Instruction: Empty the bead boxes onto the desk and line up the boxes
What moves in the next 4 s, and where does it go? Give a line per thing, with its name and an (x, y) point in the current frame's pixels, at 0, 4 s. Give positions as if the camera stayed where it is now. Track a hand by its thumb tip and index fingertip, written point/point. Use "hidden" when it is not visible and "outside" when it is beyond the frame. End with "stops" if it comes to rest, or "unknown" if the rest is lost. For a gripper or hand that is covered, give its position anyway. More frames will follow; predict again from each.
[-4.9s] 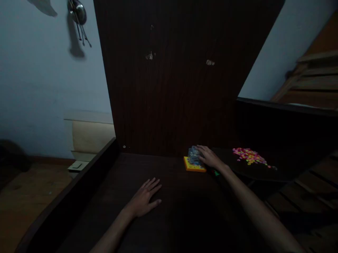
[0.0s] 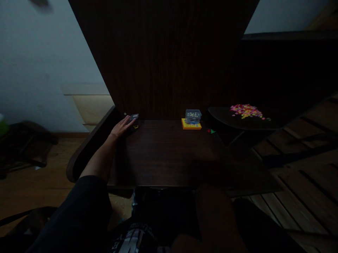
small clear plastic box: (133, 118) (123, 121)
left hand: (127, 127)/(134, 120) (139, 130)/(141, 129)

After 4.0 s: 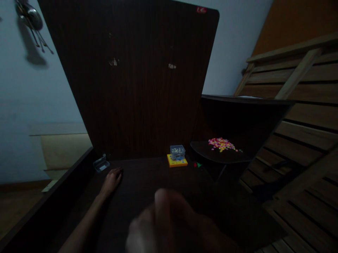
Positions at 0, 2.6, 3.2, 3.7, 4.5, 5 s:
clear hinged plastic box: (177, 150) (142, 201) (142, 202) (141, 199) stops
bunch of pale yellow beads: (177, 150) (144, 203) (141, 203) stops
left hand: (120, 174)/(123, 170) (138, 215)/(134, 188) (144, 211)/(143, 187) (142, 209)/(141, 185) (141, 210)/(138, 183) (139, 212)/(139, 183)

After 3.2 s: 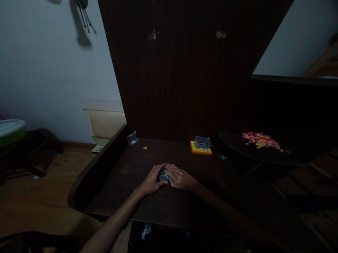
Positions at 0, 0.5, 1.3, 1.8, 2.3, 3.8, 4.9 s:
clear hinged plastic box: (164, 176) (164, 174) (162, 173) (163, 173) (163, 174) (166, 171) (136, 143)
bunch of pale yellow beads: (164, 176) (165, 175) (163, 174) (163, 174) (163, 174) (166, 175) (138, 149)
left hand: (166, 182)/(166, 164) (165, 181)/(165, 162) (164, 181)/(163, 160) (163, 182)/(164, 160) (161, 182)/(163, 161) (166, 183)/(155, 155) (139, 151)/(133, 138)
right hand: (169, 180)/(164, 172) (167, 180)/(162, 176) (166, 180)/(158, 177) (166, 180)/(158, 177) (165, 181)/(157, 178) (171, 156)/(172, 147) (172, 161)/(178, 165)

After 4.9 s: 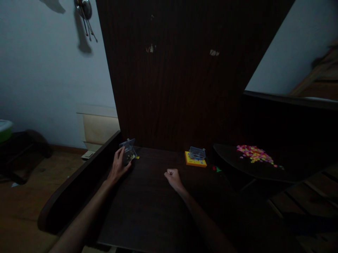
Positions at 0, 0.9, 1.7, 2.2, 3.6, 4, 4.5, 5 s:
clear hinged plastic box: (128, 151) (138, 150) (139, 155) (128, 140) (140, 147) stops
left hand: (131, 159)/(126, 145) (132, 161)/(139, 152) (128, 162)/(139, 161) (130, 151)/(119, 138) (138, 152)/(135, 150) (138, 156)/(136, 155) (142, 157)/(143, 155) (142, 159)/(143, 155)

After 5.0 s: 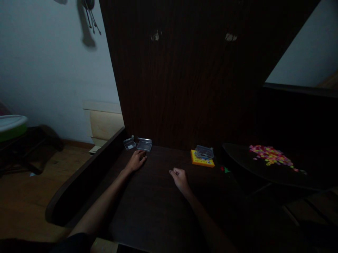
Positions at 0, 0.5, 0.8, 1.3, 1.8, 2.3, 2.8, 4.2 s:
clear hinged plastic box: (204, 151) (203, 151) (202, 151) (202, 150) (203, 150) (180, 163) (165, 175) (157, 168)
left hand: (146, 157)/(146, 153) (142, 159)/(144, 158) (145, 161)/(146, 154) (133, 151)/(132, 144) (131, 151)/(132, 149) (149, 160)/(147, 148) (167, 183)/(165, 167) (153, 180)/(153, 163)
right hand: (170, 169)/(176, 177) (197, 154)/(199, 158) (204, 157)/(201, 150) (204, 155)/(200, 148) (203, 155)/(201, 149) (182, 169)/(179, 161) (169, 183)/(165, 174) (161, 151)/(162, 156)

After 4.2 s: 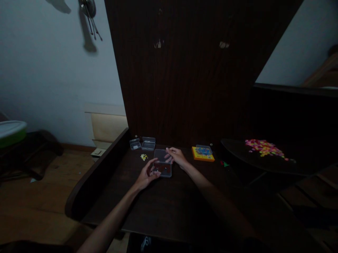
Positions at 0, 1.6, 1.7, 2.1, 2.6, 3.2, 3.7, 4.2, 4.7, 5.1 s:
clear hinged plastic box: (163, 164) (144, 153) (144, 153) (143, 155) (130, 152) (135, 151) (131, 152) (126, 154) stops
left hand: (161, 174)/(158, 160) (136, 162)/(143, 155) (135, 163)/(143, 155) (134, 165)/(144, 158) (130, 160)/(128, 151) (132, 160)/(135, 151) (131, 160)/(129, 151) (131, 162)/(125, 161) (130, 162)/(124, 162) (140, 163)/(136, 154)
right hand: (165, 148)/(166, 153) (145, 159)/(142, 151) unknown

